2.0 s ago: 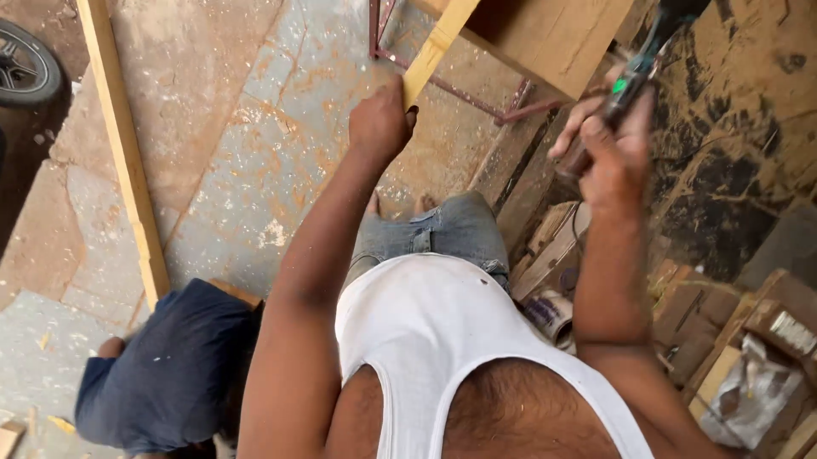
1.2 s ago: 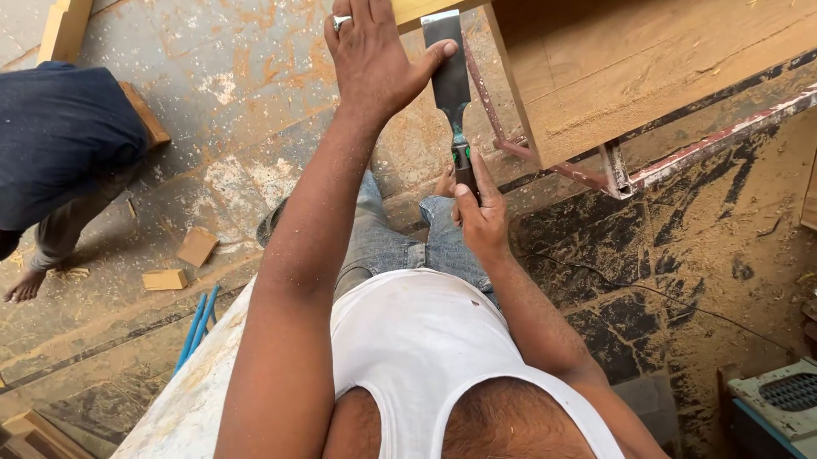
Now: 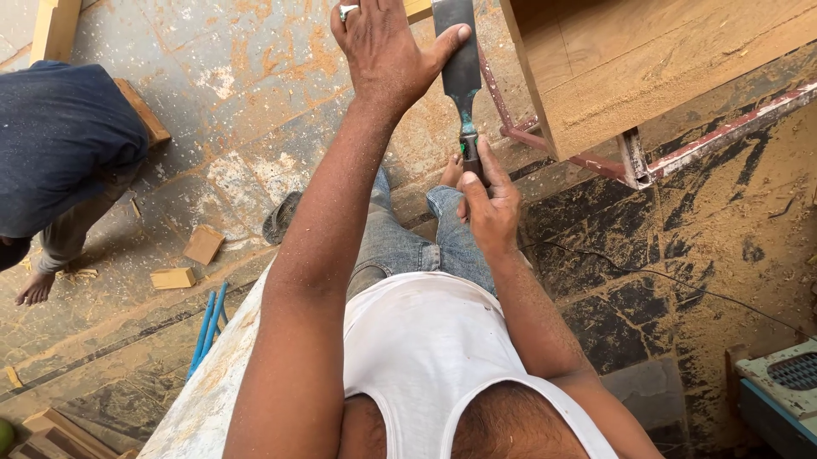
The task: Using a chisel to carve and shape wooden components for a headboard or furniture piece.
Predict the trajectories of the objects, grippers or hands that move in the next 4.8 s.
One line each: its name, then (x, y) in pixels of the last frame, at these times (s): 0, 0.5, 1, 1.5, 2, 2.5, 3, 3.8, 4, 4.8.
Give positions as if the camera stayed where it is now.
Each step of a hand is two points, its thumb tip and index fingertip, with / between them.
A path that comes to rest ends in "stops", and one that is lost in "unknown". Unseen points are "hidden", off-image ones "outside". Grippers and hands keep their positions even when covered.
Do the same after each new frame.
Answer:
wide chisel with black and green handle: (463, 94) (451, 65) (453, 78) (458, 109) (464, 99) (465, 100) (454, 54) (470, 88) (458, 40) (480, 101)
long pale notched wooden strip: (417, 8) outside outside outside outside outside outside outside outside outside
left hand: (462, 36)/outside (445, 10)/outside (451, 8)/outside (453, 22)/outside (452, 25)/outside (454, 25)/outside (443, 15)/outside (462, 19)/outside (444, 3)/outside (468, 42)/outside
right hand: (468, 177)/(480, 140) (459, 148)/(471, 110) (461, 154)/(473, 113) (466, 185)/(478, 148) (468, 176)/(480, 140) (469, 176)/(481, 140) (463, 134)/(476, 93) (475, 160)/(487, 120) (468, 122)/(482, 80) (483, 175)/(495, 140)

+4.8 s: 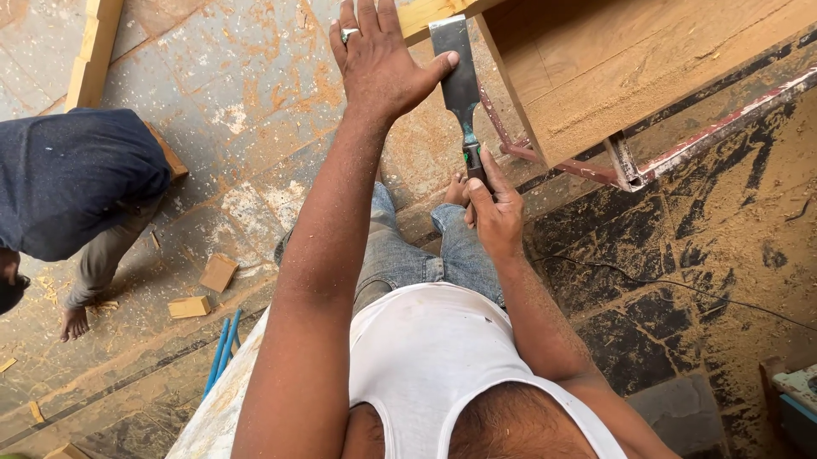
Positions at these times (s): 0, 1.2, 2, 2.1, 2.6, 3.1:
wide chisel with black and green handle: (465, 115) (447, 75) (469, 109) (466, 106) (465, 108) (598, 86)
long pale notched wooden strip: (444, 8) outside (460, 2) outside outside outside
left hand: (449, 62)/outside (435, 37)/(389, 7) (452, 54)/(390, 8) (451, 48)/(389, 11) (432, 36)/(389, 12) (430, 55)/(389, 2)
right hand: (473, 183)/(482, 150) (461, 143)/(470, 106) (480, 174)/(488, 143) (477, 171)/(486, 140) (472, 168)/(478, 131) (578, 167)/(602, 129)

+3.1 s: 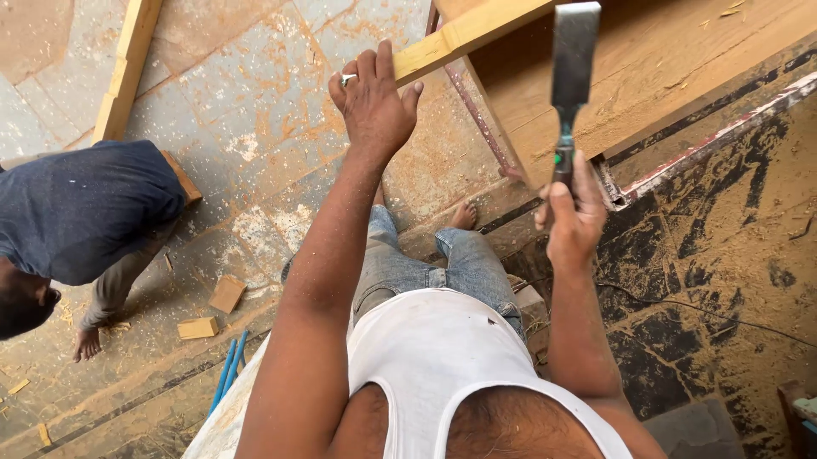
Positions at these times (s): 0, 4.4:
wide chisel with black and green handle: (567, 112) (716, 5)
long pale notched wooden strip: (475, 28) (514, 3)
left hand: (417, 87)/(379, 43) outside
right hand: (554, 185)/(573, 150) (744, 67)/(745, 36)

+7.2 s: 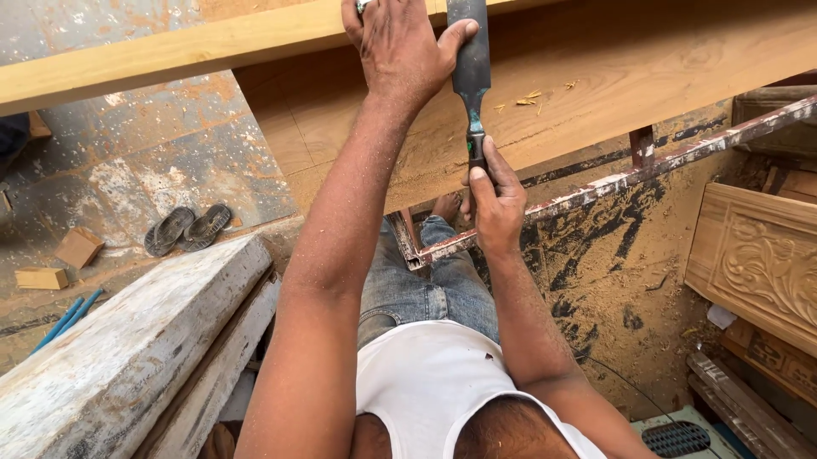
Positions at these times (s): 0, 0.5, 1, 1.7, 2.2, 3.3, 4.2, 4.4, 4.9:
wide chisel with black and green handle: (472, 97) (483, 88) (517, 35) (494, 115) (499, 85) (483, 94) (493, 84) (501, 65) (512, 56)
long pale notched wooden strip: (287, 32) (292, 32) (303, 27) (300, 28) (297, 28) (316, 27) (303, 27) (291, 29) (288, 31)
left hand: (470, 28)/outside (472, 26)/outside (485, 17)/outside (491, 60)/outside (497, 42)/outside (483, 39)/outside (493, 10)/outside (484, 29)/outside (486, 29)/outside
right hand: (475, 172)/(485, 140) (493, 160)/(498, 128) (512, 107)/(529, 73) (495, 185)/(507, 154) (501, 153)/(511, 119) (488, 165)/(496, 133) (495, 157)/(505, 123) (500, 133)/(509, 96) (506, 124)/(523, 86)

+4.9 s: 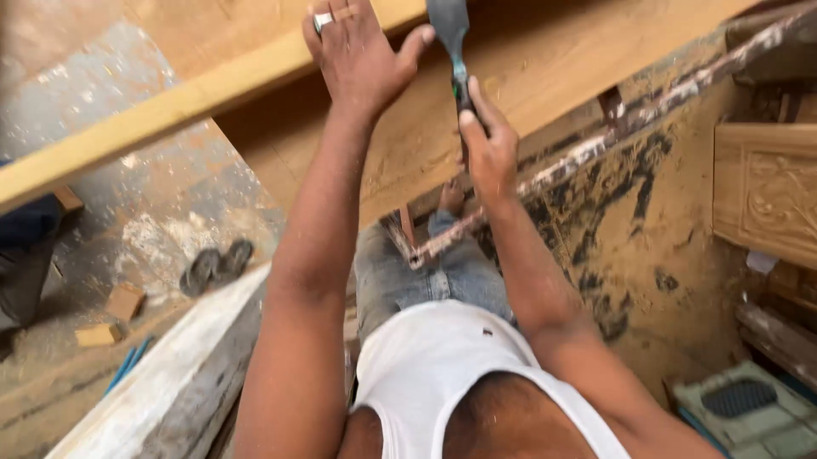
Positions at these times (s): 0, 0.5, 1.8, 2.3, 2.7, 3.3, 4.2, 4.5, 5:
wide chisel with black and green handle: (456, 54) (476, 94) (479, 94) (473, 72) (470, 82) (487, 90) (485, 69) (487, 81) (484, 58)
long pale notched wooden strip: (249, 77) (276, 65) (294, 59) (291, 60) (291, 59) (286, 59) (288, 46) (300, 51) (289, 57)
left hand: (426, 34)/outside (469, 38)/outside (464, 35)/outside (459, 21)/outside (455, 19)/outside (468, 29)/outside (461, 7)/outside (462, 3)/outside (464, 9)/outside
right hand: (464, 116)/(474, 78) (491, 157)/(496, 126) (491, 159)/(497, 128) (486, 139)/(491, 106) (484, 147)/(487, 116) (501, 154)/(506, 124) (497, 136)/(503, 103) (498, 148)/(503, 116) (496, 128)/(503, 90)

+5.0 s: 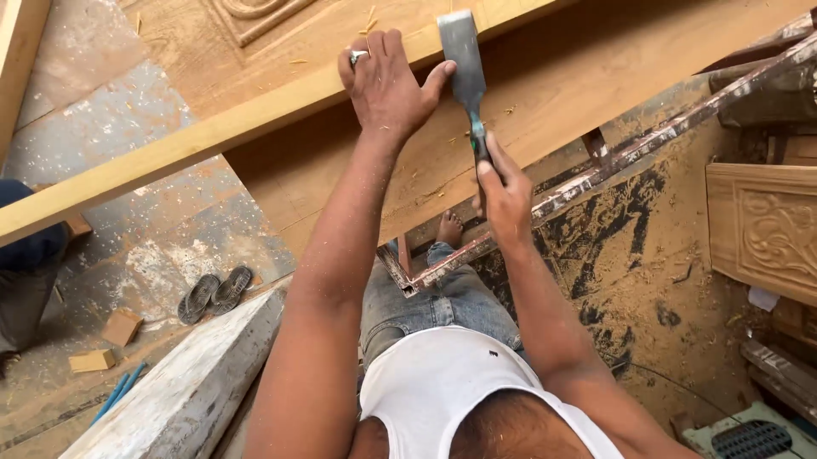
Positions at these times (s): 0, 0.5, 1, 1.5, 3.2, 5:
wide chisel with black and green handle: (471, 105) (446, 91) (453, 128) (596, 145) outside outside
long pale notched wooden strip: (294, 102) (274, 106) (275, 112) (361, 79) outside outside
left hand: (452, 63)/(396, 42) (458, 81)/(381, 16) (459, 104)/(382, 3) (324, 106)/(334, 89) outside outside
right hand: (483, 167)/(489, 133) (458, 149)/(465, 117) (461, 183)/(470, 152) (594, 216)/(609, 181) outside outside

